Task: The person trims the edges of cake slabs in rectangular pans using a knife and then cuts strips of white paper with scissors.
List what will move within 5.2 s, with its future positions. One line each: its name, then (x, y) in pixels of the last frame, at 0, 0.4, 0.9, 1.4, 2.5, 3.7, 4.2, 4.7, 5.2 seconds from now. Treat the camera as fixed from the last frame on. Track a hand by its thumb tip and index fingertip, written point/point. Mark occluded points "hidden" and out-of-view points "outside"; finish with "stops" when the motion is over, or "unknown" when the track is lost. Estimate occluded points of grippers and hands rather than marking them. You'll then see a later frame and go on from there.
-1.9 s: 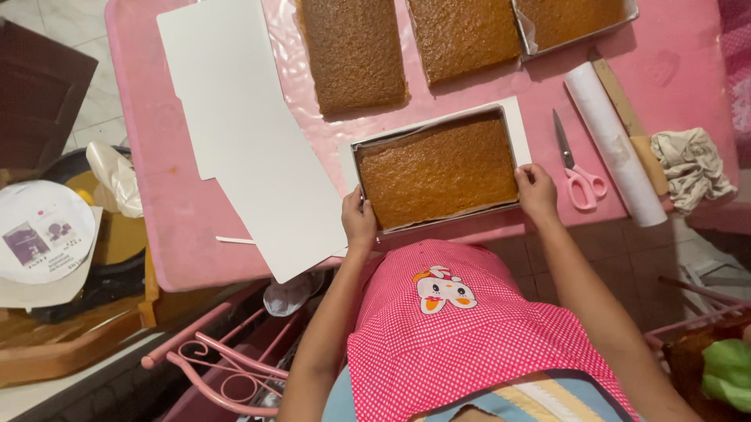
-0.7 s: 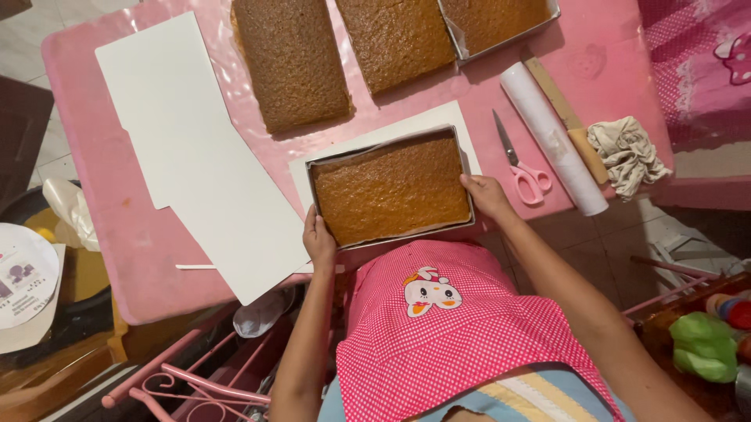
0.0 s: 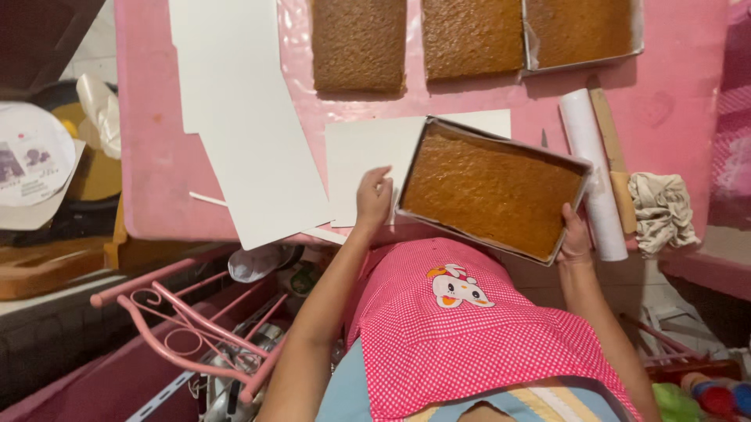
rectangular metal pan with cake: (493, 190) (503, 176) (522, 166) (500, 168) (445, 160) (389, 161) (403, 161) (438, 161) (482, 149)
white cardboard sheet with square corners: (375, 158) (397, 167) (405, 168) (357, 173) (274, 157) (223, 132) (239, 127) stops
white cardboard sheet with a rounded corner: (263, 158) (263, 158) (263, 158) (263, 158) (263, 158) (263, 158) (263, 158) (315, 179) (342, 163)
left hand: (391, 178)/(392, 166) (360, 196)/(324, 173) (342, 187)/(335, 187) (283, 199)/(272, 192) (238, 234)/(232, 234) (221, 211)/(217, 224) (258, 211)/(234, 210) (279, 211)/(282, 210) (306, 210)/(305, 198)
right hand: (563, 195)/(548, 188) (575, 193)/(556, 179) (588, 200)/(576, 178) (567, 195)/(556, 174) (506, 171)/(498, 160) (447, 156)/(436, 148) (462, 161)/(451, 150) (504, 162)/(491, 150) (554, 162)/(542, 148)

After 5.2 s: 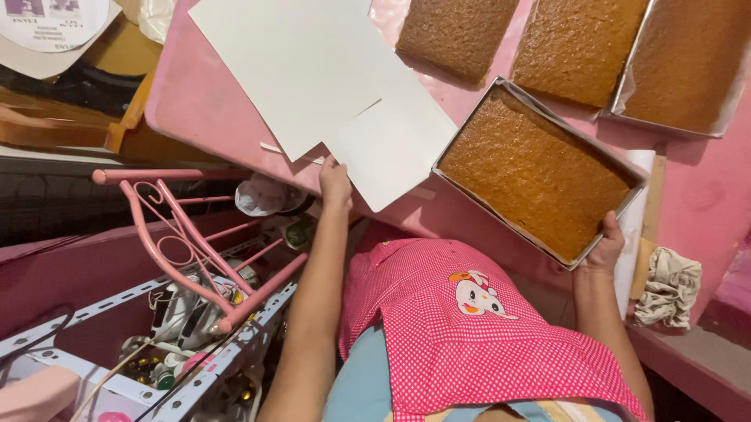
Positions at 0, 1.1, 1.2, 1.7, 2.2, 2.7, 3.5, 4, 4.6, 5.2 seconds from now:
rectangular metal pan with cake: (540, 173) (576, 181) (574, 182) (532, 180) (515, 179) (546, 191) (603, 187) (663, 185) (672, 212) (585, 200)
white cardboard sheet with square corners: (285, 59) (285, 59) (297, 63) (296, 62) (270, 68) stops
white cardboard sheet with a rounded corner: (387, 135) (424, 132) (424, 132) (424, 132) (424, 132) (435, 132) (430, 154) (428, 164) (435, 155) (388, 111)
left hand: (344, 168)/(347, 156) (392, 172)/(393, 157) (368, 154)/(368, 143) (340, 153)/(335, 135) (362, 164)/(363, 143) (390, 159)/(395, 164) (398, 125)/(410, 136) (394, 81)/(401, 84) (405, 85)/(408, 94) (474, 118)/(478, 116)
right hand: (608, 211)/(598, 194) (653, 219)/(636, 200) (652, 223)/(632, 203) (599, 218)/(592, 198) (576, 217)/(566, 201) (603, 239)/(597, 218) (667, 244)/(659, 221) (715, 255)/(717, 220) (715, 289)/(724, 259) (641, 260)/(642, 238)

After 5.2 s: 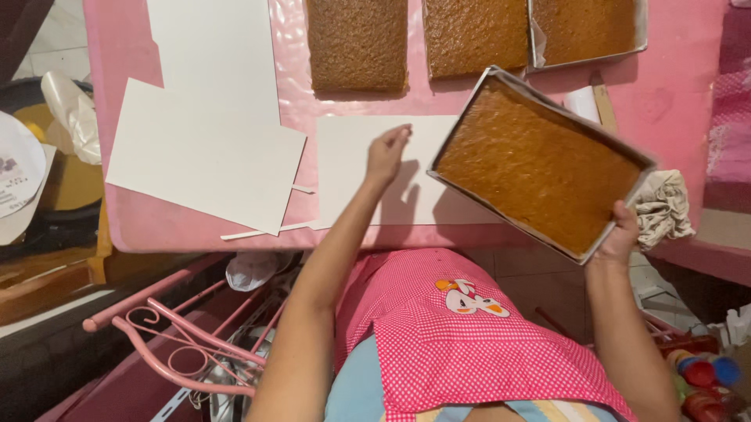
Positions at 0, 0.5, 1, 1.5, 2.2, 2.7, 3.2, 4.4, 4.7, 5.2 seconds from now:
rectangular metal pan with cake: (541, 164) (444, 173) (416, 169) (415, 168) (416, 169) (425, 168) (424, 170) (408, 169) stops
left hand: (406, 131)/(410, 125) (354, 184)/(355, 172) (332, 183)/(332, 173) (333, 185)/(333, 173) (335, 187)/(334, 174) (335, 187)/(333, 174) (337, 197)/(336, 179) (334, 193)/(322, 179) (332, 194)/(321, 179) (326, 195)/(318, 177)
right hand: (613, 204)/(607, 181) (516, 165)/(502, 160) (488, 160)/(483, 163) (489, 156)/(482, 164) (489, 155)/(487, 159) (491, 187)/(493, 172) (496, 175)/(497, 162) (479, 154)/(487, 164) (474, 151)/(482, 163) (472, 153)/(482, 163)

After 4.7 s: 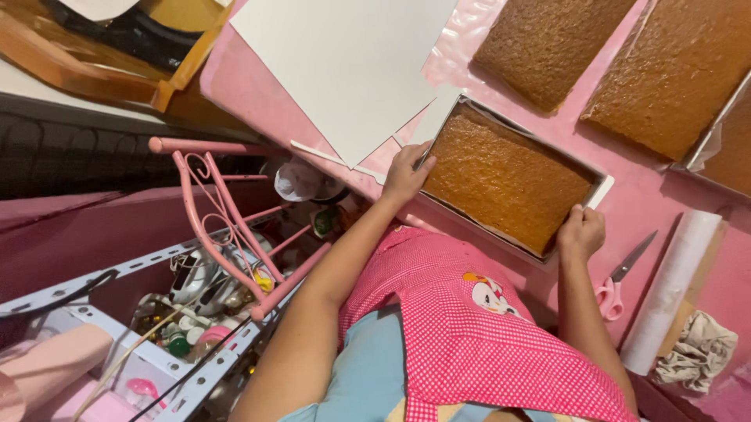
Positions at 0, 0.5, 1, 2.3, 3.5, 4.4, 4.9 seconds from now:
pink-handled scissors: (615, 279) (615, 279) (615, 279) (615, 279) (615, 279) (629, 260) (602, 266)
left hand: (436, 162)/(432, 143) (427, 159)/(430, 139) (425, 156)/(427, 136) (424, 156)/(431, 139) (446, 183)/(433, 145) (549, 238)/(571, 198) (554, 271)/(601, 220)
right hand: (576, 204)/(574, 218) (574, 205)/(574, 218) (577, 201)/(577, 217) (577, 201)/(578, 213) (584, 227)/(583, 221) (616, 275)/(635, 269) (618, 285)/(625, 269)

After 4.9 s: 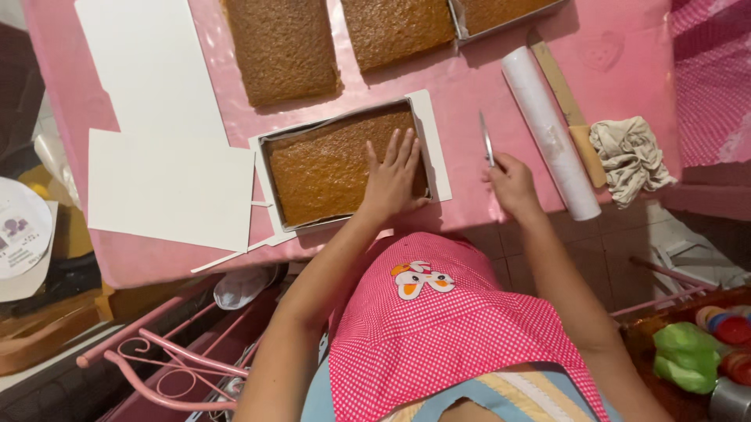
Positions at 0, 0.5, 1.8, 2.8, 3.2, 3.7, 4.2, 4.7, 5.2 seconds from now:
pink-handled scissors: (490, 158) (451, 170) (440, 175) (467, 218) (414, 137) (319, 110) (305, 126) stops
left hand: (426, 207)/(418, 142) (421, 183)/(426, 151) (410, 177)/(424, 154) (414, 210)/(392, 155) (314, 180)/(267, 171) (320, 190)/(271, 175) (320, 189)/(277, 173) (310, 180)/(272, 158) (291, 167)/(268, 153)
right hand: (492, 171)/(488, 154) (458, 177)/(445, 149) (444, 180)/(429, 166) (472, 240)/(454, 210) (433, 152)/(412, 139) (318, 108)/(306, 108) (291, 124)/(284, 123) stops

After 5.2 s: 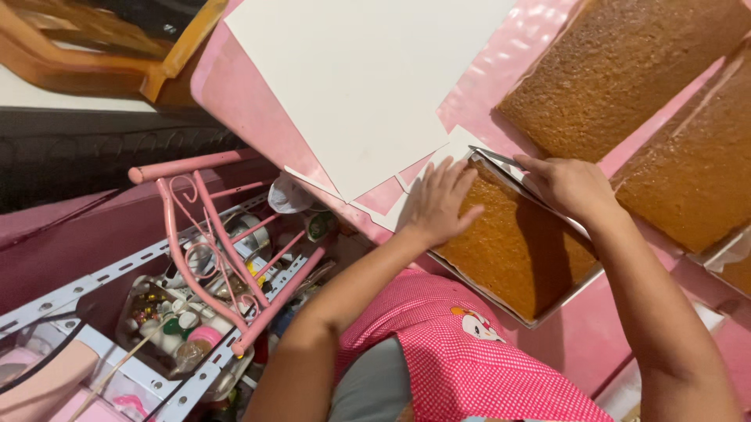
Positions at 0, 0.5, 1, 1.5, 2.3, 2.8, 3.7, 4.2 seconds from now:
pink-handled scissors: (509, 161) (510, 163) (514, 162) (570, 206) (650, 285) (598, 336) (441, 293) (428, 278)
left hand: (484, 206)/(476, 168) (498, 167)/(473, 154) (492, 161)/(465, 159) (486, 161)/(462, 157) (496, 157)/(473, 154) (477, 240)/(470, 192) (449, 236)/(457, 196) (443, 228)/(456, 193)
right hand: (527, 177)/(514, 158) (537, 179)/(517, 166) (542, 181)/(518, 164) (605, 229)/(579, 211) (682, 322)/(656, 292) (595, 357)/(597, 333) (452, 332)/(445, 302) (438, 305)/(428, 279)

